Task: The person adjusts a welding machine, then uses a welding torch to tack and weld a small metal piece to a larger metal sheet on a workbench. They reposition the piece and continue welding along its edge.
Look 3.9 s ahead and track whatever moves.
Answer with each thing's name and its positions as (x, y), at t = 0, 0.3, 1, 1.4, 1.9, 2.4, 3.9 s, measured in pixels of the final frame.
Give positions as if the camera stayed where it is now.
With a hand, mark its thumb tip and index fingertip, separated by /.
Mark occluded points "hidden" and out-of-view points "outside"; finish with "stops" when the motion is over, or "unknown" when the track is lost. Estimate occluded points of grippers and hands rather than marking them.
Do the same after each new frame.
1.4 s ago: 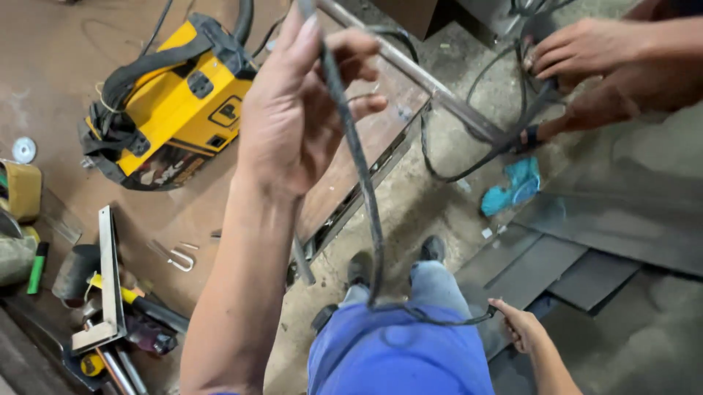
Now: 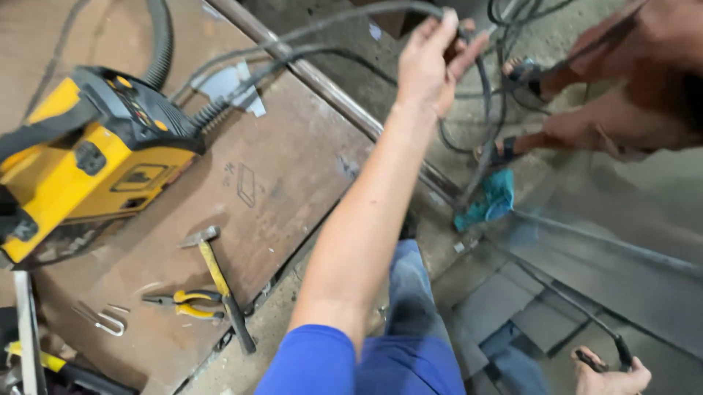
metal ground clamp with black handles: (606, 360) (601, 366) outside (566, 311) (467, 301) (458, 371) (407, 176)
black ground cable: (467, 38) (470, 124) (476, 269) (472, 307) (349, 271) (341, 323) (345, 215)
right hand: (638, 363)/(612, 354) (613, 353)/(584, 348) (678, 391)/(652, 387) (562, 307)/(544, 296) (419, 328)/(420, 288) (408, 385)/(438, 320) (379, 190)/(389, 167)

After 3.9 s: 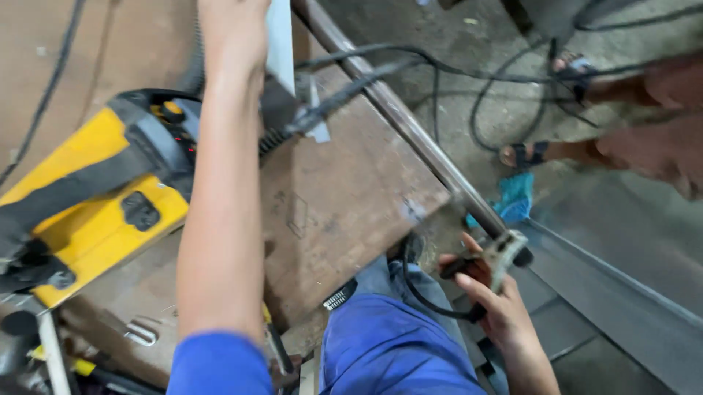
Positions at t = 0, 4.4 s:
metal ground clamp with black handles: (492, 263) (420, 258)
black ground cable: (415, 291) (444, 222)
narrow metal strip: (280, 44) (389, 210)
right hand: (462, 279)/(465, 237) (412, 270)/(419, 254)

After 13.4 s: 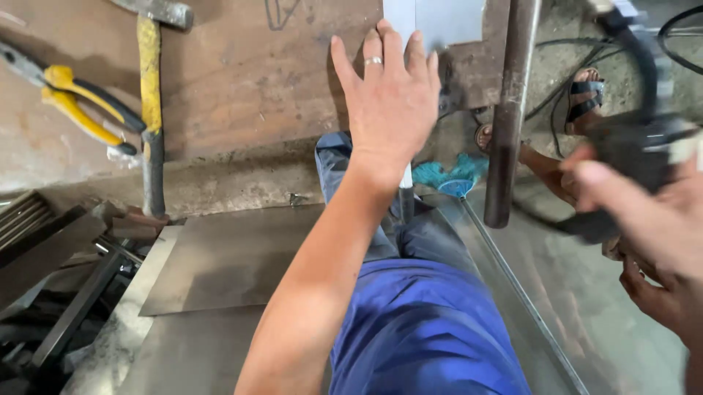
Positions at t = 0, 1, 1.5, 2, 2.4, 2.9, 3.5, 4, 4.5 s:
narrow metal strip: (400, 22) (395, 0) outside outside (400, 1) outside (400, 4) (401, 11) (402, 20)
black welding torch: (637, 143) (480, 95) (472, 93) (472, 86) (490, 103) (479, 101) (472, 108) (503, 122) (492, 127)
left hand: (426, 62)/(410, 32) (424, 57)/(407, 21) (424, 51)/(407, 20) (426, 59)/(411, 33) (425, 50)/(410, 21) (424, 50)/(411, 21) (417, 81)/(407, 63) (424, 50)/(412, 24) (422, 46)/(410, 35)
right hand: (593, 173)/(589, 177) (462, 113)/(498, 86) (457, 112)/(489, 80) (462, 108)/(488, 72) (475, 122)/(505, 84) (465, 123)/(497, 80) (466, 126)/(488, 90) (487, 142)/(515, 111) (477, 147)/(503, 114)

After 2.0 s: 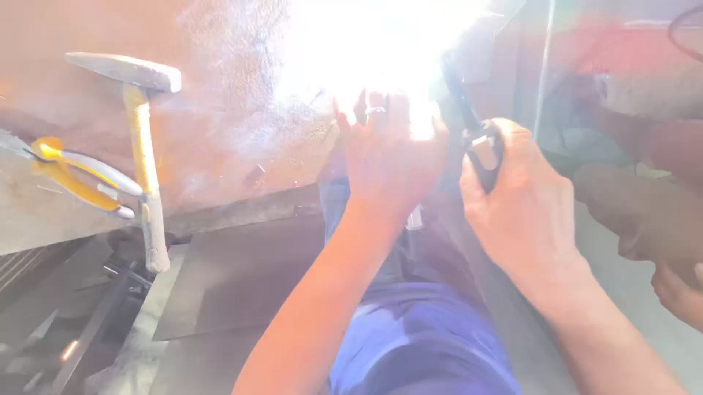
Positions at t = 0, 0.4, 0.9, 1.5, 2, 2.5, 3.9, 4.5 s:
narrow metal strip: (397, 52) (400, 54) (398, 49) (400, 57) (401, 63) (402, 71) (399, 74) (404, 113)
black welding torch: (481, 140) (501, 155) (488, 151) (481, 158) (515, 173) (504, 178) (523, 190) (522, 228)
left hand: (430, 111)/(413, 86) (428, 102)/(411, 74) (428, 103)/(412, 74) (421, 127)/(410, 109) (427, 99)/(414, 76) (424, 96)/(411, 86) (420, 94)/(409, 95) (403, 121)/(400, 114)
right hand: (471, 163)/(498, 127) (485, 173)/(516, 135) (475, 174)/(507, 130) (476, 176)/(497, 140) (499, 194)/(528, 162) (488, 198)/(515, 165) (502, 210)/(528, 179) (503, 245)/(530, 218)

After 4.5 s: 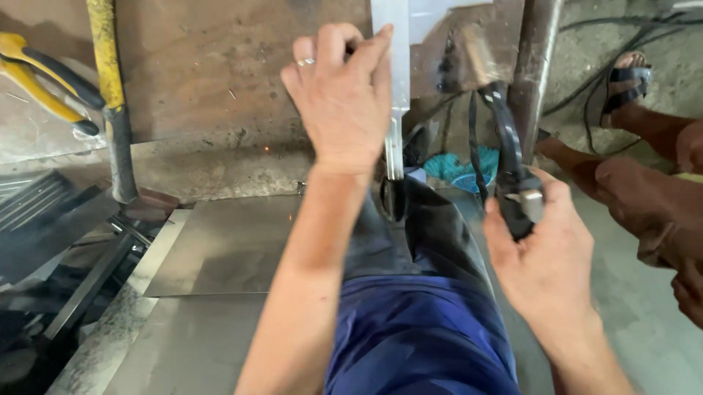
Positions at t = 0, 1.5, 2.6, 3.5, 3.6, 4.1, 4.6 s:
metal ground clamp with black handles: (394, 162) (394, 162) (387, 163) (437, 115) (438, 117) (441, 128) (441, 128)
narrow metal strip: (392, 38) (390, 35) (411, 52) (500, 5) (502, 9) (486, 9) (486, 9)
black welding torch: (516, 187) (484, 222) (431, 197) (487, 158) (495, 165) (478, 241) (166, 310)
left hand: (391, 50)/(387, 39) (390, 69)/(386, 50) (400, 58)/(368, 87) (435, 136)/(403, 109) (438, 137)/(402, 107) (395, 155)/(371, 130) (239, 311)/(232, 283)
right hand: (493, 205)/(527, 175) (447, 220)/(477, 205) (382, 204)/(408, 190) (433, 156)/(458, 148) (443, 158)/(465, 149) (432, 250)/(456, 231) (183, 339)/(173, 293)

